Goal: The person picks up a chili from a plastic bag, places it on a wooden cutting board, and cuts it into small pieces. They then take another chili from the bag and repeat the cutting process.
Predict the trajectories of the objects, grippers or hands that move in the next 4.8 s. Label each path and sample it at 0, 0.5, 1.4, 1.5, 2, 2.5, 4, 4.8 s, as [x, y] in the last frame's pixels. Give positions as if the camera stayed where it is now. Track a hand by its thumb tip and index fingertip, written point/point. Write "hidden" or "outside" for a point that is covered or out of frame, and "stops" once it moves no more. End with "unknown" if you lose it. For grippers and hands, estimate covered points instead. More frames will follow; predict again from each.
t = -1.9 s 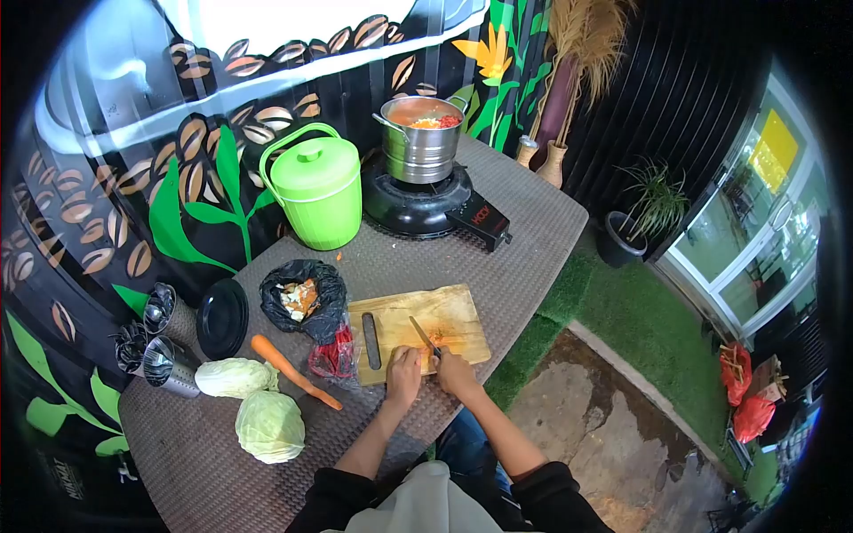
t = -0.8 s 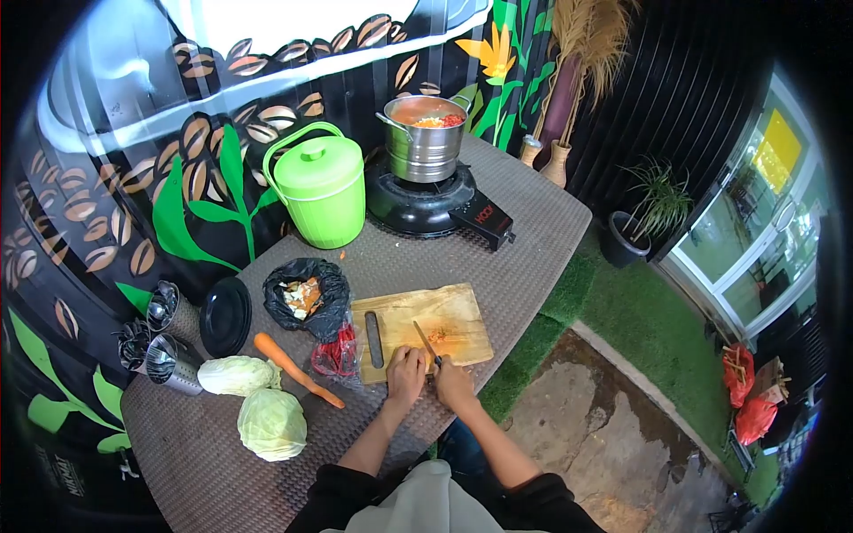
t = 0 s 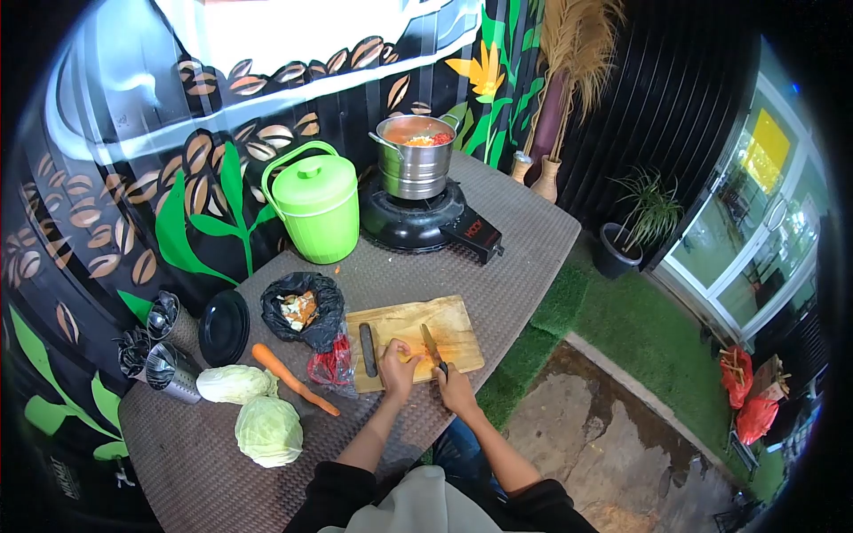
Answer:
black-handled kitchen knife: [435, 352] [428, 355] [413, 358] [414, 359] [391, 353] [382, 355] stops
red chili pepper: [409, 358] [401, 363] [391, 353] [393, 353] hidden hidden hidden hidden
left hand: [417, 352]/[408, 351] [411, 358]/[407, 355] [394, 355]/[393, 340] [394, 358]/[394, 344] [329, 367]/[323, 361] [339, 364]/[331, 358] [400, 352]/[400, 347] [410, 356]/[408, 347]
right hand: [436, 368]/[448, 370] [433, 371]/[445, 374] [427, 380]/[437, 372] [430, 382]/[438, 372] [397, 375]/[404, 347] [356, 377]/[348, 361] [418, 372]/[419, 364] [419, 351]/[422, 350]

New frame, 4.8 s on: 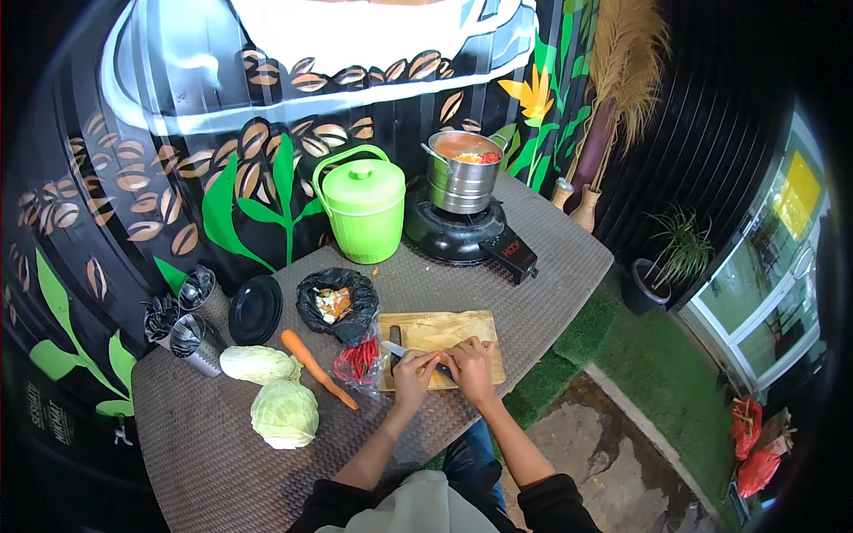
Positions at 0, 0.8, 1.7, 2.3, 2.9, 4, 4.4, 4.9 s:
black-handled kitchen knife: [411, 354] [411, 354] [411, 354] [411, 354] [411, 354] [429, 359] [470, 359] [460, 364]
red chili pepper: [440, 358] [418, 341] [421, 345] [429, 349] [407, 361] [423, 367] [444, 360] [448, 362]
left hand: [437, 360]/[437, 351] [415, 342]/[413, 333] [419, 346]/[420, 339] [424, 353]/[425, 344] [411, 355]/[411, 350] [428, 368]/[426, 360] [447, 365]/[447, 358] [449, 365]/[448, 360]
right hand: [446, 357]/[450, 356] [425, 338]/[424, 336] [431, 346]/[435, 347] [431, 348]/[436, 354] [387, 316]/[389, 311] [440, 376]/[446, 364] [472, 383]/[480, 378] [462, 384]/[471, 385]

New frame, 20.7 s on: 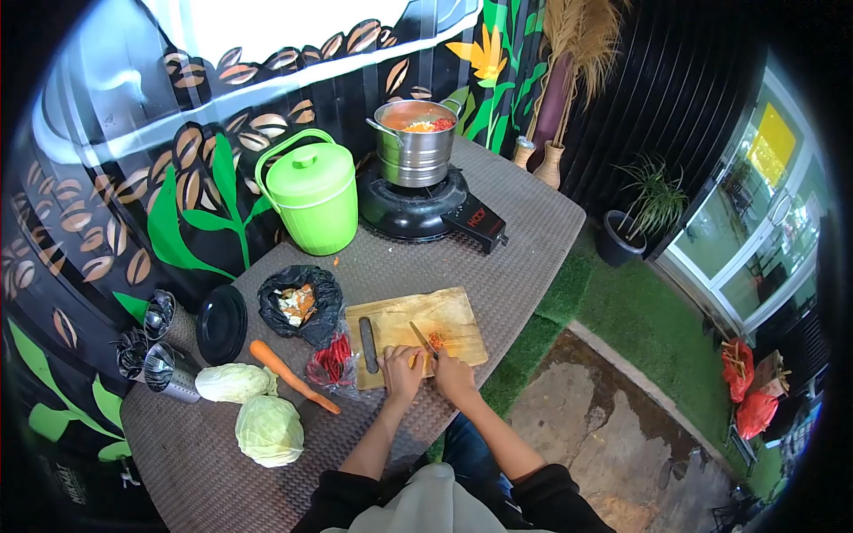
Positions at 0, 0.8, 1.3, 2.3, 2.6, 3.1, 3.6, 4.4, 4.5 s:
black-handled kitchen knife: [426, 344] [431, 351] [455, 358] [373, 336] [368, 333] [396, 354] [400, 362] [433, 371] [437, 366]
red chili pepper: [416, 357] [417, 356] [410, 350] [301, 310] hidden hidden hidden hidden hidden
long curved red chili pepper: hidden hidden hidden hidden hidden [338, 356] [330, 339] [399, 328] [395, 336]
left hand: [420, 354]/[419, 352] [422, 356]/[418, 354] [419, 350]/[415, 349] [303, 307]/[309, 307] [297, 319]/[289, 307] [348, 360]/[336, 352] [335, 348]/[326, 343] [411, 343]/[401, 337] [411, 345]/[401, 340]
right hand: [431, 359]/[444, 359] [436, 367]/[448, 366] [460, 378]/[472, 375] [378, 352]/[387, 356] [374, 348]/[383, 352] [404, 374]/[414, 367] [405, 380]/[418, 374] [444, 384]/[449, 377] [446, 377]/[454, 374]

